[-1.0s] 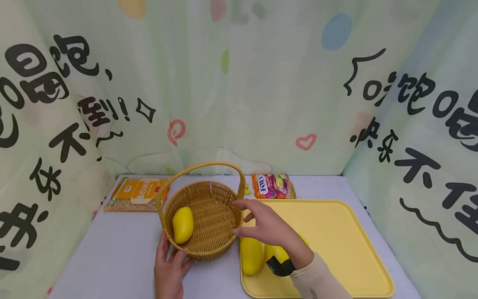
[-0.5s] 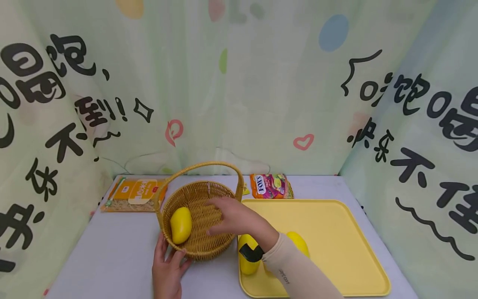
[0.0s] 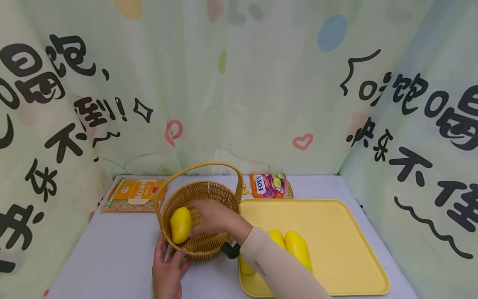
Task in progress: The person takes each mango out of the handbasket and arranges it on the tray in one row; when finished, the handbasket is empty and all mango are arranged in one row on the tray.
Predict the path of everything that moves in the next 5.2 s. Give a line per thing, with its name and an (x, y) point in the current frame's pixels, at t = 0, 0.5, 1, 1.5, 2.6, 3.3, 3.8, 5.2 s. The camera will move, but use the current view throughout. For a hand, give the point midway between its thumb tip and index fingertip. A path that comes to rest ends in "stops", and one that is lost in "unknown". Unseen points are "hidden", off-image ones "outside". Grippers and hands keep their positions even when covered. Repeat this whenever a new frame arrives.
yellow mango: (181, 225) (181, 225) (180, 226) (180, 228) (190, 232) (195, 235) (197, 231) (208, 225)
right hand: (196, 220) (192, 217) (187, 220) (183, 227) (191, 231) (193, 236) (195, 230) (209, 217)

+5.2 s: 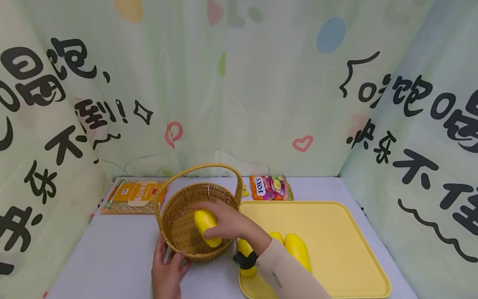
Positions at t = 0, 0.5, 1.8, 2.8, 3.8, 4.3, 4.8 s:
yellow mango: (208, 228) (214, 236) (253, 256) (283, 257) (314, 263) (326, 263) (326, 262)
right hand: (208, 219) (214, 226) (253, 245) (280, 249) (308, 253) (321, 253) (324, 252)

